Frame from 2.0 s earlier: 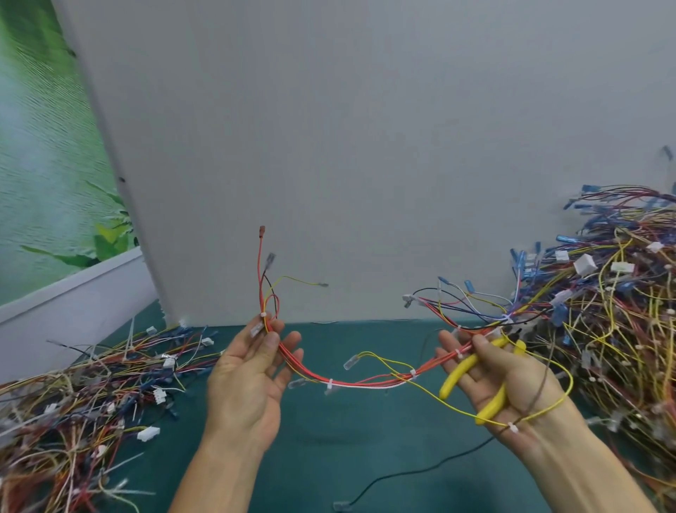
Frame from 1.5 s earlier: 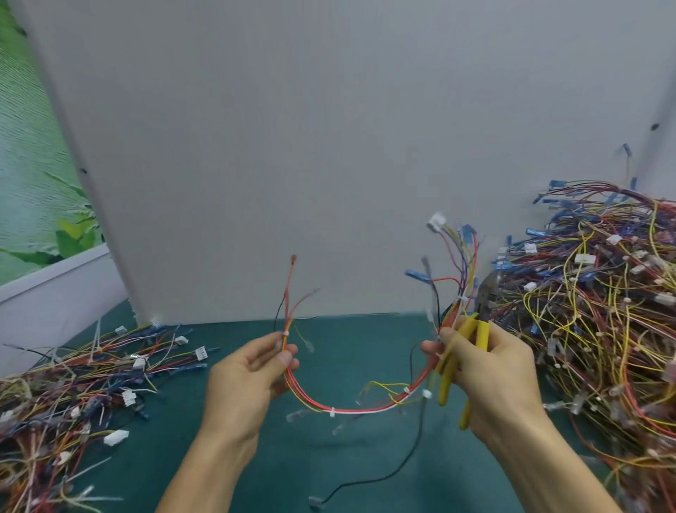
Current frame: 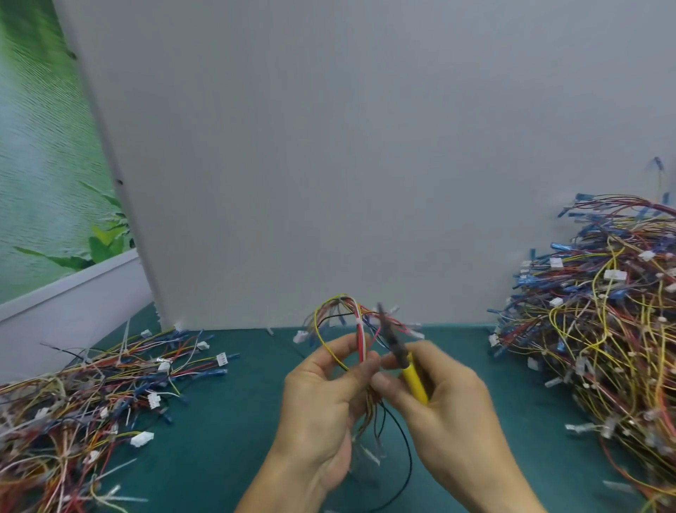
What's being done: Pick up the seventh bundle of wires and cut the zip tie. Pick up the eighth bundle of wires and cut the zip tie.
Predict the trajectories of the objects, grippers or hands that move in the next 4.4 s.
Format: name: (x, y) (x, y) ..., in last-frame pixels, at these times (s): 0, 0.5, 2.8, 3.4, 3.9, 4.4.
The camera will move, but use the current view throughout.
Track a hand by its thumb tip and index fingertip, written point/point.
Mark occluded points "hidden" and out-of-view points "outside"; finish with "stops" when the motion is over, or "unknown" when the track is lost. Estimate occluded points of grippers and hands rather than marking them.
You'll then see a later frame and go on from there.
yellow-handled cutting pliers: (404, 358) (388, 376) outside (558, 366) (393, 459) hidden
multicolored wire bundle: (360, 341) (359, 324) hidden hidden hidden hidden
left hand: (385, 368)/(379, 342) (388, 372)/(389, 339) (323, 336)/(356, 343) unknown
right hand: (369, 376)/(381, 375) (373, 399)/(365, 372) outside unknown

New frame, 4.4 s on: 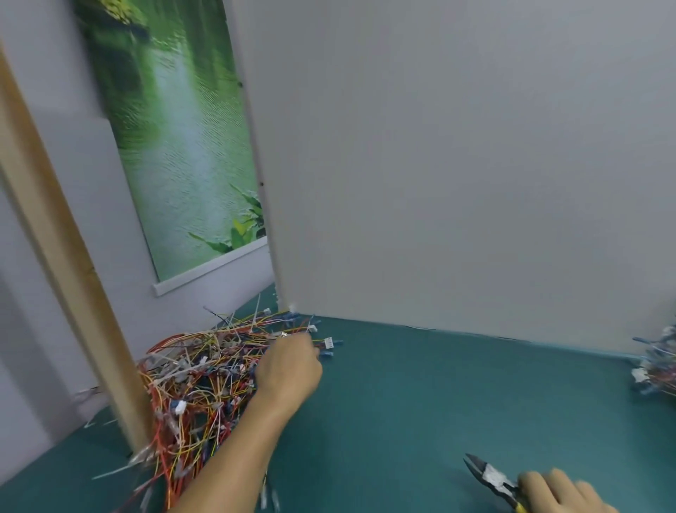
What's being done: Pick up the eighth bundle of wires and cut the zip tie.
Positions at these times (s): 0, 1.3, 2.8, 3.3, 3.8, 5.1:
yellow-handled cutting pliers: hidden (502, 491) outside outside outside outside
multicolored wire bundle: hidden (224, 331) (625, 352) (588, 443) (532, 434) (509, 478)

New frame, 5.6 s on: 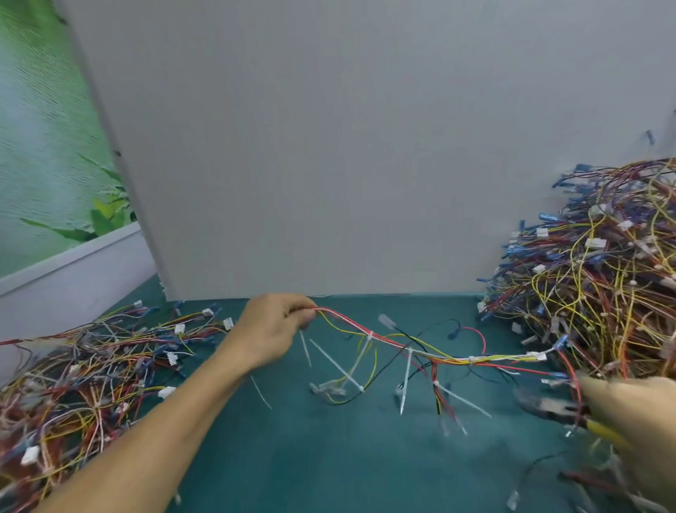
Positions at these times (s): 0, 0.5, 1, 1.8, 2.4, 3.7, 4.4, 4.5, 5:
yellow-handled cutting pliers: (491, 407) (467, 408) (445, 409) (474, 426) (481, 429) (339, 415) (395, 362) (405, 351) (501, 363)
multicolored wire bundle: (381, 408) (375, 407) (368, 406) (353, 424) (333, 422) (357, 476) (358, 470) (357, 468) (362, 488)

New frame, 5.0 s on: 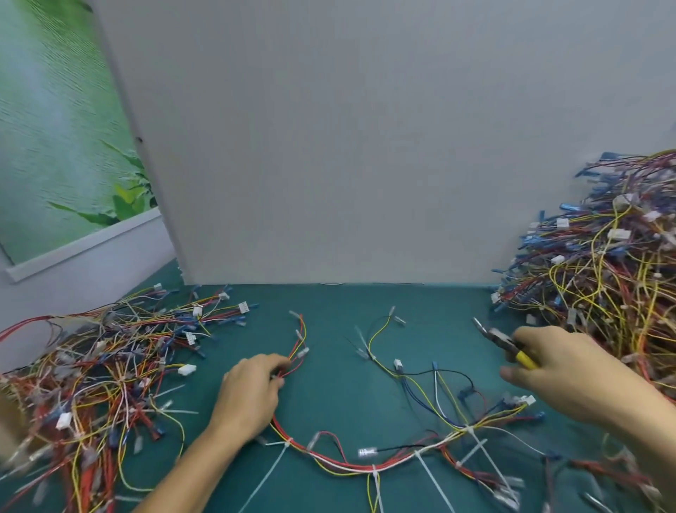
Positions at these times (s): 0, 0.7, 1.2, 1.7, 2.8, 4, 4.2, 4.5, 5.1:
yellow-handled cutting pliers: (514, 351) (464, 395) (477, 387) (395, 365) (452, 429) (446, 436) (446, 437) (447, 437) (460, 427)
multicolored wire bundle: (372, 467) (357, 464) (359, 465) (359, 466) (358, 465) (374, 463) (374, 458) (367, 456) (367, 458)
left hand: (281, 376)/(292, 357) (291, 363)/(284, 340) (325, 397)/(314, 367) (325, 399)/(314, 369) (349, 480)/(355, 465) (359, 470)/(371, 482) (361, 470)/(368, 477) (363, 448)/(362, 448) (367, 446)/(353, 444)
right hand: (494, 364)/(517, 364) (451, 411)/(467, 406) (458, 403)/(486, 401) (405, 366)/(404, 360) (444, 444)/(450, 436) (436, 445)/(454, 446) (435, 444)/(450, 445) (434, 441)/(447, 443) (444, 440)/(448, 431)

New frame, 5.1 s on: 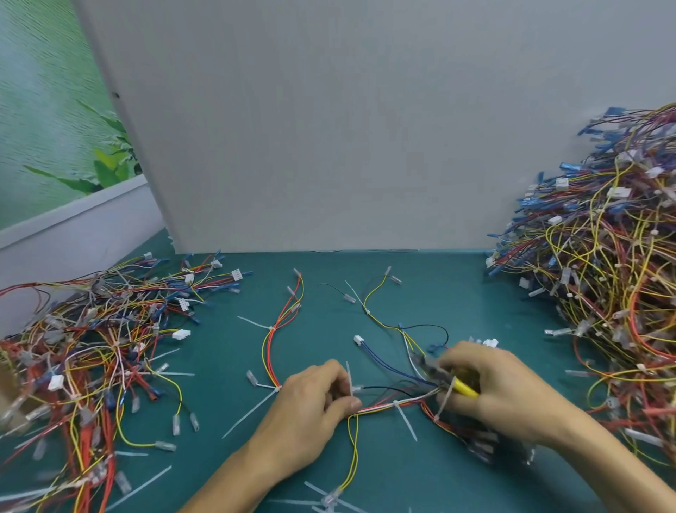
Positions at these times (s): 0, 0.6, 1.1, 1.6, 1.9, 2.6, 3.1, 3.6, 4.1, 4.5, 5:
yellow-handled cutting pliers: (452, 382) (522, 327) (507, 347) (489, 367) (487, 378) (478, 396) (475, 399) (474, 400) (472, 390) (484, 371) (484, 391)
multicolored wire bundle: (361, 411) (375, 411) (343, 412) (350, 417) (341, 421) (343, 418) (341, 418) (342, 418) (337, 415) (360, 413) (352, 421)
left hand: (361, 401)/(348, 399) (410, 351)/(420, 350) (455, 374)/(443, 374) (439, 384)/(430, 332) (440, 389)/(430, 382) (422, 370)/(427, 383) (423, 372)/(429, 385) (428, 371)/(433, 383) (409, 354)/(419, 360) (380, 328)/(388, 321) (424, 417)/(429, 392)
right hand: (435, 394)/(440, 386) (482, 323)/(484, 330) (500, 372)/(501, 362) (484, 379)/(464, 350) (500, 393)/(511, 389) (489, 399)/(491, 388) (490, 397)/(487, 391) (488, 399)/(491, 397) (487, 397)/(490, 392) (467, 389)/(453, 352) (501, 415)/(487, 390)

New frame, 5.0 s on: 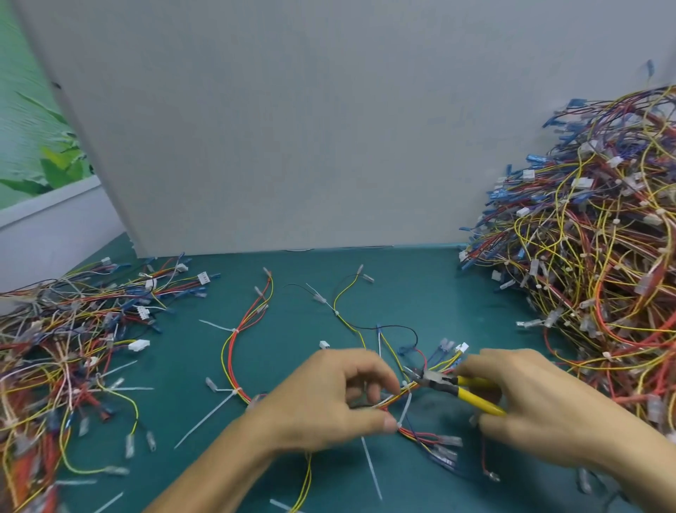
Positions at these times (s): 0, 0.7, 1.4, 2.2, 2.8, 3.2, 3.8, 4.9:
yellow-handled cutting pliers: (457, 388) (461, 428) (451, 431) (447, 428) (446, 428) (441, 428) (430, 391) (412, 398)
multicolored wire bundle: (322, 428) (322, 429) (321, 432) (322, 431) (321, 432) (321, 432) (320, 421) (333, 418)
left hand: (395, 420)/(401, 393) (390, 407)/(400, 404) (402, 402)/(401, 408) (397, 398)/(396, 407) (397, 396)/(394, 407) (395, 388)/(393, 396) (307, 355)/(311, 344) (357, 387)/(353, 383)
right hand: (474, 412)/(461, 387) (482, 435)/(487, 418) (476, 439)/(471, 421) (475, 425)/(465, 417) (476, 424)/(462, 410) (460, 425)/(461, 418) (417, 408)/(421, 368) (445, 427)/(443, 408)

